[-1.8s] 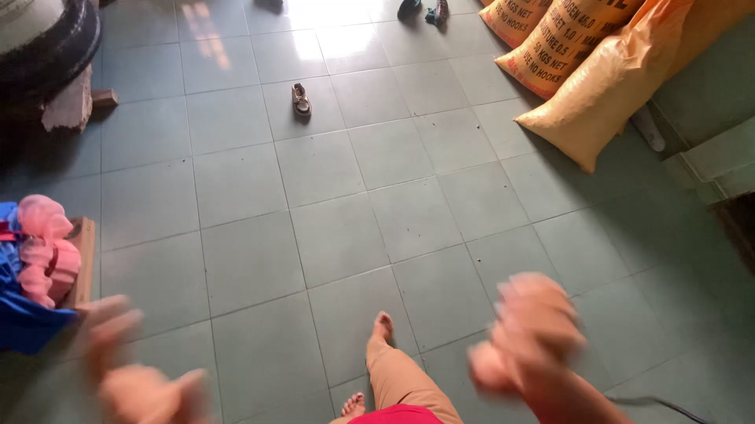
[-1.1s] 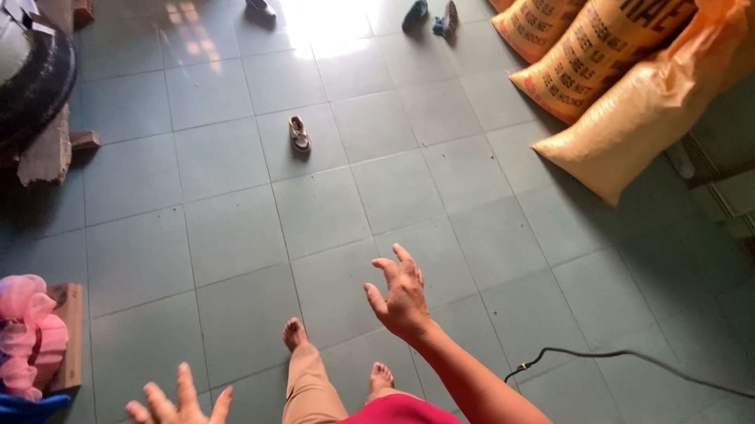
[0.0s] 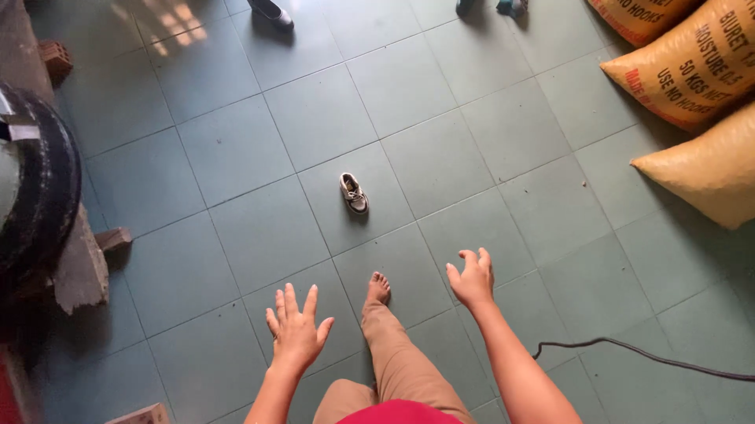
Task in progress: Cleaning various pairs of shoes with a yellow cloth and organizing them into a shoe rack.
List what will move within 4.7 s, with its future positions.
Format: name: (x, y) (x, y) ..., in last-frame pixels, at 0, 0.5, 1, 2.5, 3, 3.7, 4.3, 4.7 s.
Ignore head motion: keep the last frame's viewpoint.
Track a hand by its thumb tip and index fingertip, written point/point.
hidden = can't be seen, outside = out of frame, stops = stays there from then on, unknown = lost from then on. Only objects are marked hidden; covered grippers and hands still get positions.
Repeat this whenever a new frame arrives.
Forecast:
white and black sneaker: (354, 194) (354, 194) (354, 183) (435, 327) (437, 410) (374, 414) (377, 416) outside
left hand: (330, 320)/(311, 285) (287, 202)/(280, 181) (270, 171)/(268, 155) (408, 325)/(447, 346) outside outside outside outside
right hand: (449, 263)/(463, 249) (342, 182)/(352, 172) (343, 156)/(351, 148) (438, 377)/(451, 387) outside outside outside outside

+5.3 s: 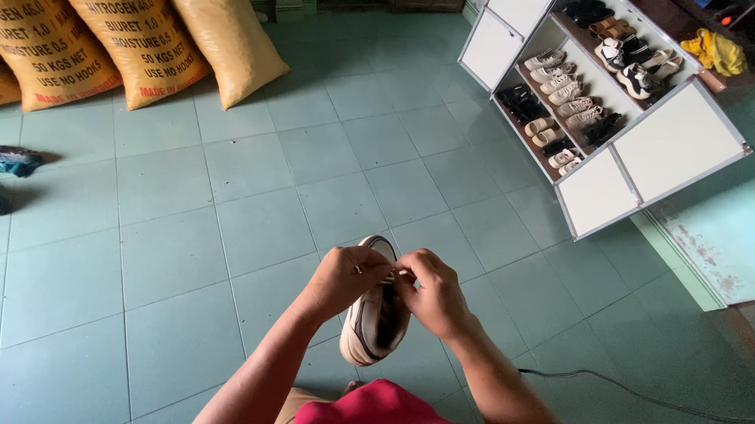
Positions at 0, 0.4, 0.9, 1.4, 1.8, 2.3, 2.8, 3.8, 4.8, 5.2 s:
white and black sneaker: (374, 304) (377, 294) (364, 250) (367, 306) (380, 289) (378, 286) (391, 276) (525, 235) (616, 152) (643, 129)
left hand: (386, 269)/(386, 270) (388, 256)/(391, 269) (325, 216)/(334, 220) (388, 247)/(391, 251) (389, 251)/(388, 242) (381, 272)/(388, 261) (392, 260)/(396, 255) (505, 218)/(502, 215) (600, 142)/(600, 139) (623, 129)/(624, 124)
right hand: (400, 274)/(401, 264) (399, 264)/(402, 261) (428, 265)/(430, 269) (396, 269)/(392, 262) (397, 266)/(393, 261) (401, 264)/(394, 262) (408, 257)/(407, 249) (556, 219)/(572, 223) (646, 138)/(659, 138) (662, 120)/(672, 122)

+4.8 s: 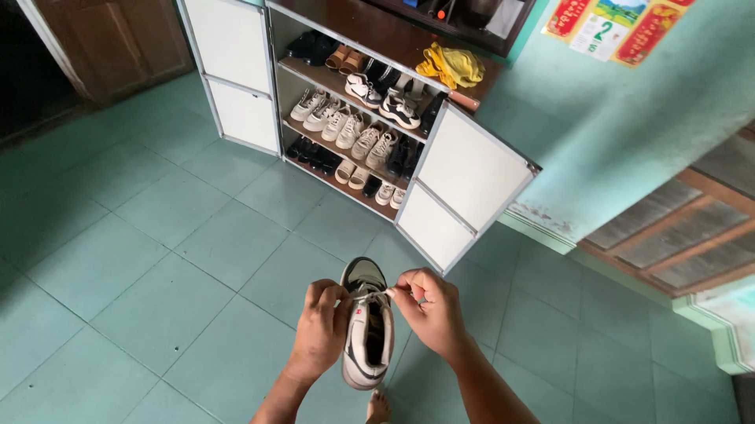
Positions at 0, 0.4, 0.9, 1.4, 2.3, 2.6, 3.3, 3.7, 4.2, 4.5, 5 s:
white and black sneaker: (367, 322) (398, 221) (361, 158) (321, 97) (351, 85) (346, 89) (346, 79) (297, 62) (307, 67) (338, 85) (304, 65)
yellow cloth: (451, 65) (451, 65) (451, 65) (451, 65) (394, 47) (325, 59) (332, 47) (361, 92) (361, 89) (336, 63) (366, 111)
left hand: (346, 299)/(344, 292) (379, 225)/(377, 217) (332, 166)/(363, 165) (296, 98)/(331, 88) (336, 78)/(330, 84) (354, 84)/(333, 63) (333, 69)/(339, 74) (289, 62)/(299, 58) (292, 66)/(296, 65) (316, 78)/(336, 76) (300, 72)/(287, 76)
right hand: (392, 287)/(407, 285) (412, 201)/(424, 201) (372, 139)/(386, 138) (409, 62)/(415, 55) (402, 37)/(406, 26) (337, 52)/(337, 26) (338, 24)/(329, 22) (362, 66)/(356, 65) (362, 54)/(361, 49) (356, 44)/(346, 46) (367, 68)/(356, 77)

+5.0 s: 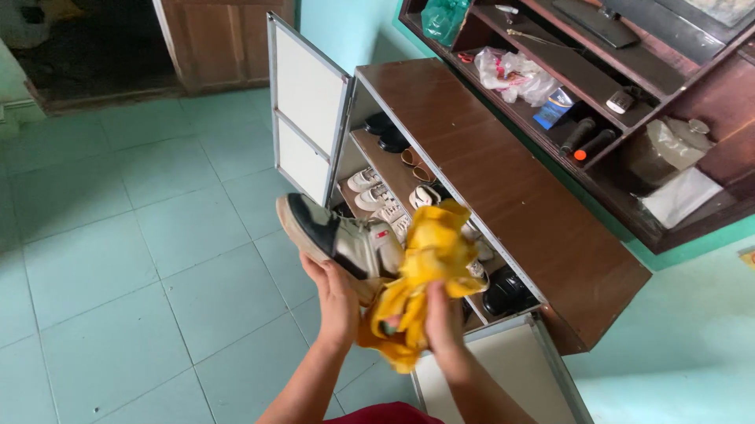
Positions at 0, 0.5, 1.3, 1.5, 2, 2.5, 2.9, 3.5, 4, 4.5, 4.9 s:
white and black sneaker: (341, 244) (305, 271) (281, 279) (274, 275) (359, 183) (377, 151) (369, 161) (368, 164) (376, 170) (376, 170) hidden
yellow cloth: (422, 280) (459, 253) (550, 250) (550, 250) (550, 250) (550, 250) (550, 250) (550, 250) hidden hidden hidden
left hand: (325, 264)/(314, 245) (274, 278)/(300, 256) (261, 284)/(265, 271) (259, 284)/(261, 272) (278, 278)/(278, 277) (271, 271)/(271, 275) (277, 261)/(276, 265) (276, 259)/(275, 264) (262, 281)/(257, 285) (213, 366)/(204, 368) outside
right hand: (437, 275)/(419, 265) (474, 245)/(485, 230) (327, 293)/(337, 278) (294, 295)/(303, 275) (366, 209)/(373, 212) (382, 167)/(387, 168) (375, 176)/(381, 177) (375, 179)/(380, 178) (352, 176)/(359, 162) (278, 207)/(281, 188) (127, 325)/(115, 299)

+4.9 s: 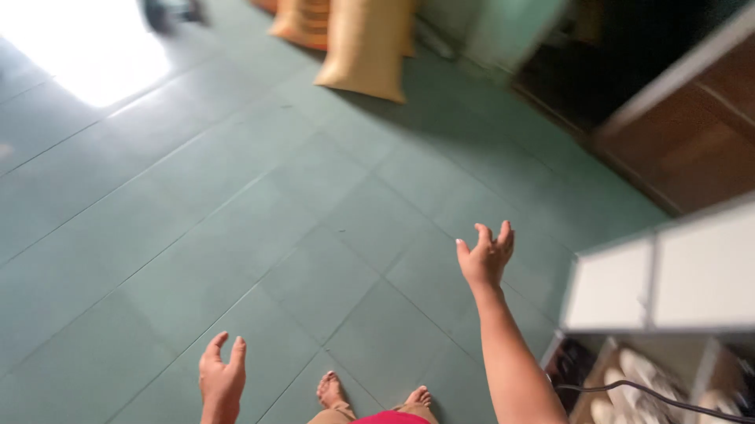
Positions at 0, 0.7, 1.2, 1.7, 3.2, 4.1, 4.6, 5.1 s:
left hand: (239, 342)/(225, 335) (238, 346)/(194, 330) (152, 384)/(90, 403) outside outside outside outside outside
right hand: (458, 241)/(477, 225) (340, 205)/(350, 176) (228, 186)/(222, 154) (119, 175)/(114, 142) outside outside outside outside

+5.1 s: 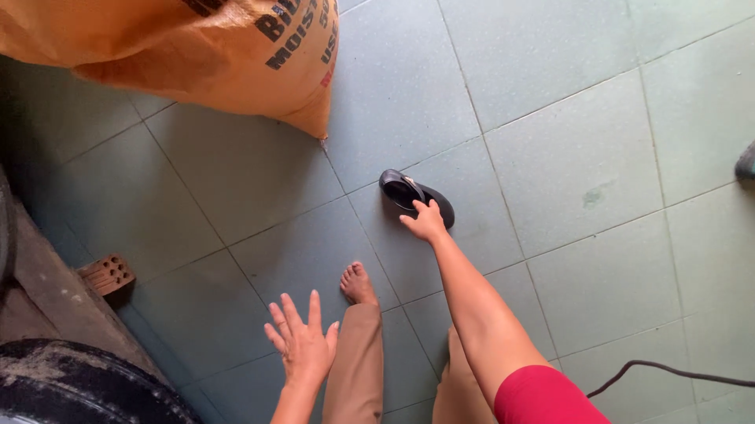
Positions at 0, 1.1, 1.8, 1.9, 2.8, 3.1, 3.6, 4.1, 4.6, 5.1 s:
black shoe with strap: (415, 199) (545, 346) outside outside outside outside outside outside outside outside
left hand: (339, 326)/(316, 291) (423, 413)/(489, 407) outside unknown
right hand: (402, 217)/(416, 200) outside unknown

